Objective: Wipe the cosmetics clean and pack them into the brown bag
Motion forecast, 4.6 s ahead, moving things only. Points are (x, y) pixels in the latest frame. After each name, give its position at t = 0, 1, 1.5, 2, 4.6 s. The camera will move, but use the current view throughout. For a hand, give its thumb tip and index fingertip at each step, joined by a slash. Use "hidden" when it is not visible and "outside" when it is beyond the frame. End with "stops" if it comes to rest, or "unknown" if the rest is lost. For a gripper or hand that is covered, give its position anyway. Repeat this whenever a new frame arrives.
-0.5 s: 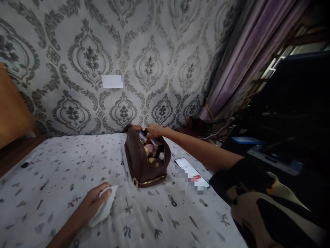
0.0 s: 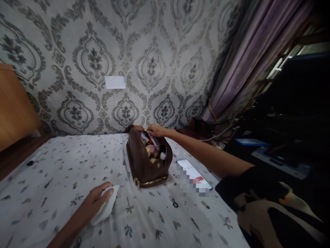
white wipe: (107, 205) (70, 170) (74, 176) (78, 183) (103, 199)
left hand: (116, 189)/(115, 195) (72, 159)/(75, 162) (38, 159)/(37, 163) (85, 169)/(82, 171) (109, 186)/(105, 174)
right hand: (148, 132)/(149, 135) (115, 202)/(109, 207) (108, 212)/(102, 216) (109, 200)/(105, 194) (122, 214)/(115, 198)

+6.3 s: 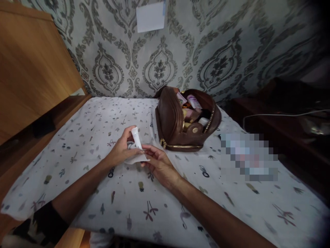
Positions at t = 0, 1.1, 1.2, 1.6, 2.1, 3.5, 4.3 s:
white wipe: (135, 157) (129, 143) (127, 140) (135, 148) (138, 137) (138, 141) (138, 142)
white cosmetic tube with black cap: (137, 139) (137, 148) (138, 144) (137, 146) (143, 143) (139, 143) (137, 140)
left hand: (142, 149)/(137, 128) (128, 131)/(132, 128) (125, 129)/(128, 127) (133, 134)/(136, 133) (139, 139)/(136, 137) (143, 141)/(141, 144) (141, 140)/(139, 146)
right hand: (141, 156)/(140, 147) (137, 161)/(135, 150) (138, 159)/(136, 148) (136, 162)/(136, 151) (140, 155)/(142, 149) (142, 157)/(141, 154) (141, 152)/(144, 154)

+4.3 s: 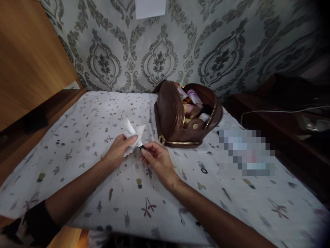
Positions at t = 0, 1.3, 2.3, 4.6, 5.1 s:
white wipe: (136, 138) (135, 138) (135, 138) hidden (125, 132)
white cosmetic tube with black cap: (135, 136) (133, 136) (134, 136) (144, 142) (141, 143)
right hand: (140, 149)/(143, 151) (141, 153)/(145, 153) (139, 153)/(144, 154) (153, 140)/(151, 143) (142, 146)/(144, 147)

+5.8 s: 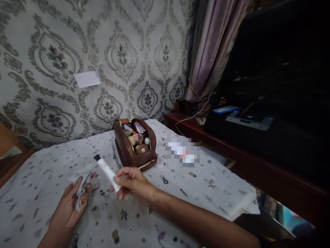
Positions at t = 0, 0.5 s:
white cosmetic tube with black cap: (108, 173) (141, 121)
left hand: (86, 179)/(84, 178) (89, 180)/(91, 180)
right hand: (114, 176)/(116, 177) (141, 127)/(142, 126)

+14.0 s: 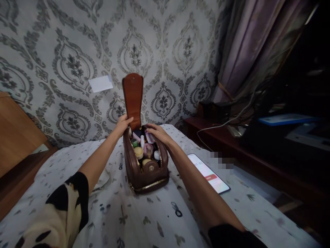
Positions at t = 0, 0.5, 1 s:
left hand: (135, 118)/(135, 114) (136, 123)/(137, 119) (130, 126)/(130, 125)
right hand: (146, 130)/(143, 123) (139, 124)/(138, 119) (143, 123)/(141, 119)

